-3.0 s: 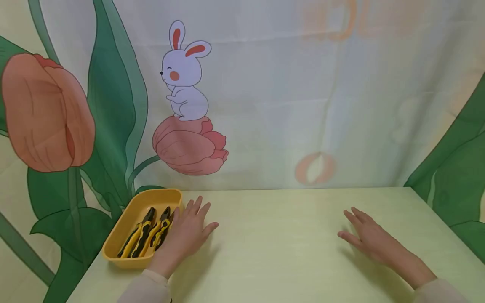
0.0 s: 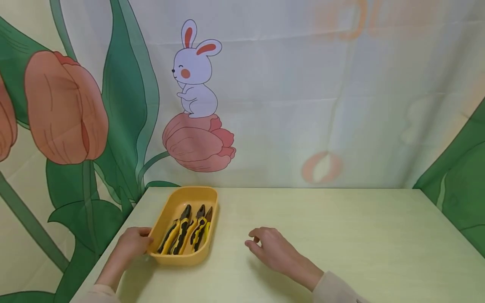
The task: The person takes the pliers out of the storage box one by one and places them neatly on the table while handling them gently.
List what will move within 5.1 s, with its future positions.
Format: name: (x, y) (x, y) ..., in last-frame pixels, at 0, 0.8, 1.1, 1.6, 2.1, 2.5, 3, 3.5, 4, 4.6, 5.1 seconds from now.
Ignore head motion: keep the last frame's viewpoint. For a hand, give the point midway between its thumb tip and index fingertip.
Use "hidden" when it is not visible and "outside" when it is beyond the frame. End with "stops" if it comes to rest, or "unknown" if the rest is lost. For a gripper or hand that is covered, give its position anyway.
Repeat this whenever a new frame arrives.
yellow plastic storage box: (184, 225) (221, 230) (235, 233) (250, 237) (259, 237) stops
yellow and black combination pliers: (181, 226) (216, 232) (228, 235) (240, 237) (248, 238) stops
left hand: (158, 225) (192, 232) (204, 236) (219, 239) (227, 238) stops
right hand: (242, 229) (247, 231) (253, 233) (269, 235) (278, 235) (277, 228) (269, 226) (259, 226) (252, 228) (245, 235) (244, 236)

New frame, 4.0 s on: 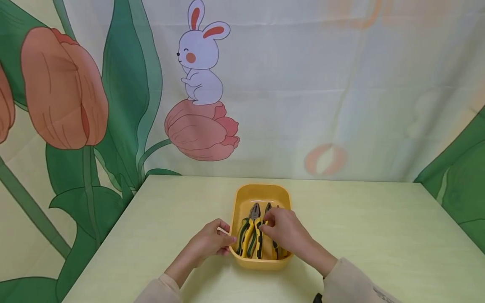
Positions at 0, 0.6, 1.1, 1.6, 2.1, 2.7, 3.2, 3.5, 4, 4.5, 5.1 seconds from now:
right hand: (255, 217) (248, 224) (247, 225) (244, 225) (239, 222) (241, 223) (243, 228) (244, 226) (243, 224) (250, 231) (253, 224)

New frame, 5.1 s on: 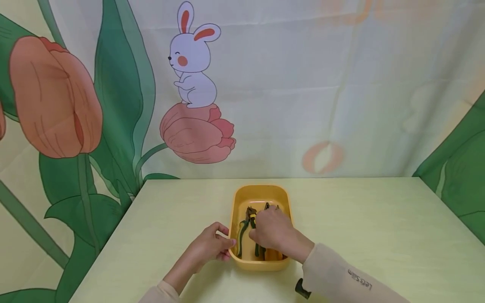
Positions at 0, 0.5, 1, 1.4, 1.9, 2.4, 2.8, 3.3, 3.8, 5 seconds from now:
yellow and black combination pliers: (260, 223) (261, 223) (265, 219) (265, 214) (269, 211) (275, 204) (283, 198) (297, 192) (313, 187) (341, 192)
right hand: (252, 226) (255, 223) (255, 221) (255, 212) (260, 204) (269, 198) (274, 198) (286, 192) (300, 188) (326, 190)

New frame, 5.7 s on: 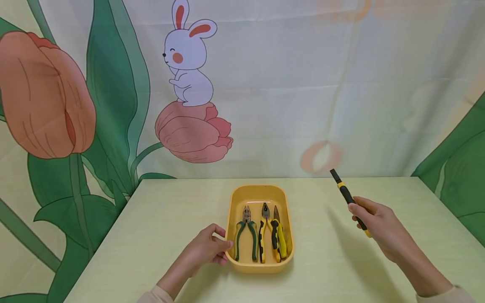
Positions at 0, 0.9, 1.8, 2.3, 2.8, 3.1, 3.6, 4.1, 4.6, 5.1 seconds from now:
yellow and black combination pliers: (348, 197) (352, 204) (348, 212) (344, 217) (339, 223) (336, 223) (333, 226) stops
right hand: (332, 195) (335, 201) (332, 208) (329, 212) (322, 218) (319, 220) (318, 226) stops

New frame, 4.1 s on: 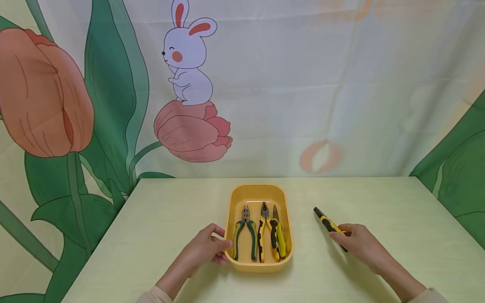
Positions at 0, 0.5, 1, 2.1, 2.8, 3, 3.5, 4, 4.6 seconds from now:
yellow and black combination pliers: (331, 227) (330, 226) (328, 226) (324, 228) stops
right hand: (316, 226) (315, 226) (314, 227) (310, 226) (309, 230) stops

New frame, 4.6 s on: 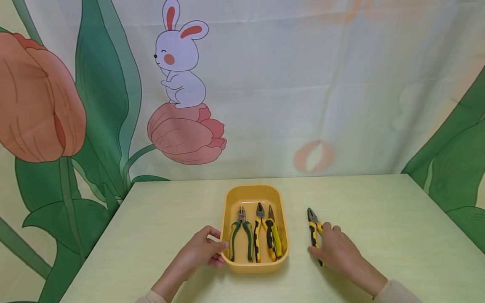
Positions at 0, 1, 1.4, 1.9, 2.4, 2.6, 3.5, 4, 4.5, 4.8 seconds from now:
right hand: (303, 231) (301, 233) (302, 234) (301, 234) (304, 227) (305, 225) (298, 217) (293, 216) (287, 214) (283, 213)

